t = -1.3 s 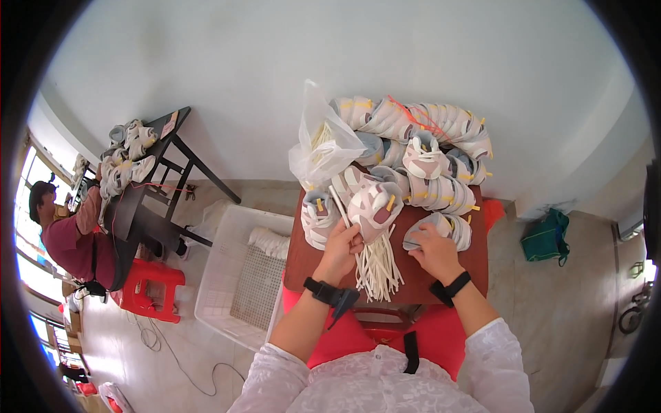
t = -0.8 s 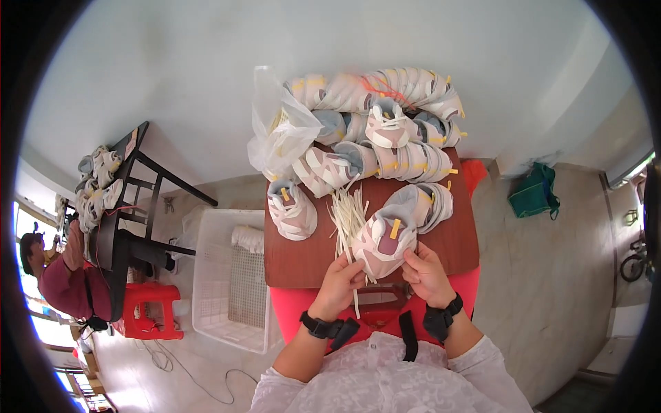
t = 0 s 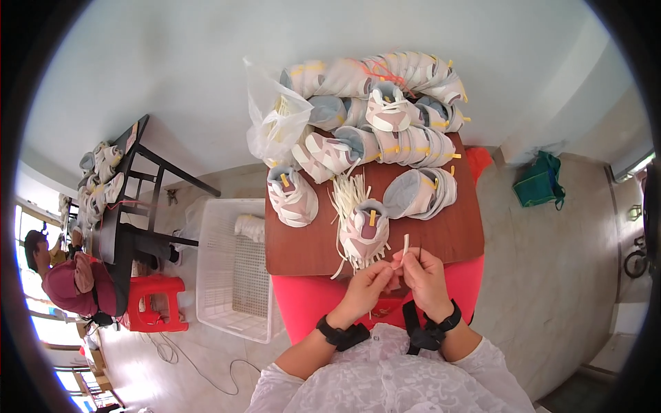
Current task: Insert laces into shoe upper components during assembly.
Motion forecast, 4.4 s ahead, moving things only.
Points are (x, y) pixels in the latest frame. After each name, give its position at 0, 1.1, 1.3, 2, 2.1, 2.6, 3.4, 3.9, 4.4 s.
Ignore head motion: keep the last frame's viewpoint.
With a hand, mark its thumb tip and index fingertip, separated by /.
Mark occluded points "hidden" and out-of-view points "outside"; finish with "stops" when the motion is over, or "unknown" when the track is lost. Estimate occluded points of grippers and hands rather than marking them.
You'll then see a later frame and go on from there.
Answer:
white and pink shoe upper: (365, 233) (374, 230) (372, 233) (378, 252) (378, 252) (374, 255) (382, 252) (386, 258) (390, 259)
flat white shoelace: (404, 251) (395, 262) (396, 263) (412, 274) (416, 263) (414, 269) (404, 274) (410, 273) (413, 271)
thin black lacing tool: (420, 253) hidden hidden hidden hidden (405, 255) (397, 267) (403, 260) (408, 260)
left hand: (386, 266)/(392, 267) (379, 252)/(377, 234) (377, 252)/(374, 234) (378, 261)/(378, 246) (374, 257)/(375, 244) (375, 260)/(377, 251) (377, 266)/(379, 253) (386, 272)/(386, 259) (382, 271)/(383, 251)
right hand: (406, 253)/(396, 254) (382, 277)/(385, 249) (380, 275)/(384, 251) (406, 265)/(410, 254) (416, 258)/(413, 257) (414, 260)/(410, 258) (392, 274)/(399, 268) (398, 271)/(405, 265) (403, 271)/(406, 272)

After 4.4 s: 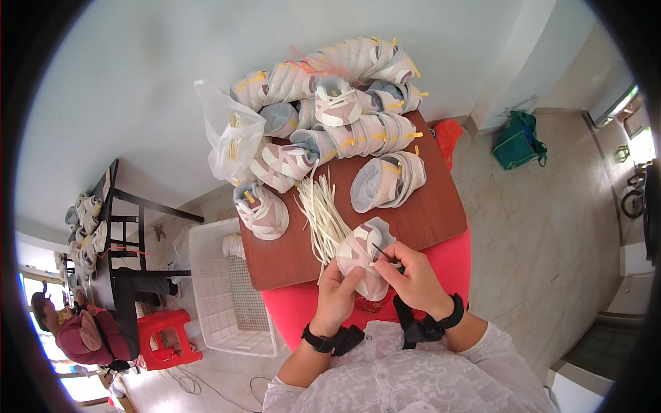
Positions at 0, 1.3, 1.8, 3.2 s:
white and pink shoe upper: (365, 255) (356, 259) (358, 264) (357, 268)
flat white shoelace: (390, 263) (374, 265) (389, 265) (362, 271)
thin black lacing tool: (382, 253) hidden hidden (384, 276)
right hand: (379, 265)/(383, 265) (377, 259)/(380, 250) (403, 252)/(410, 234) (372, 278)/(380, 276)

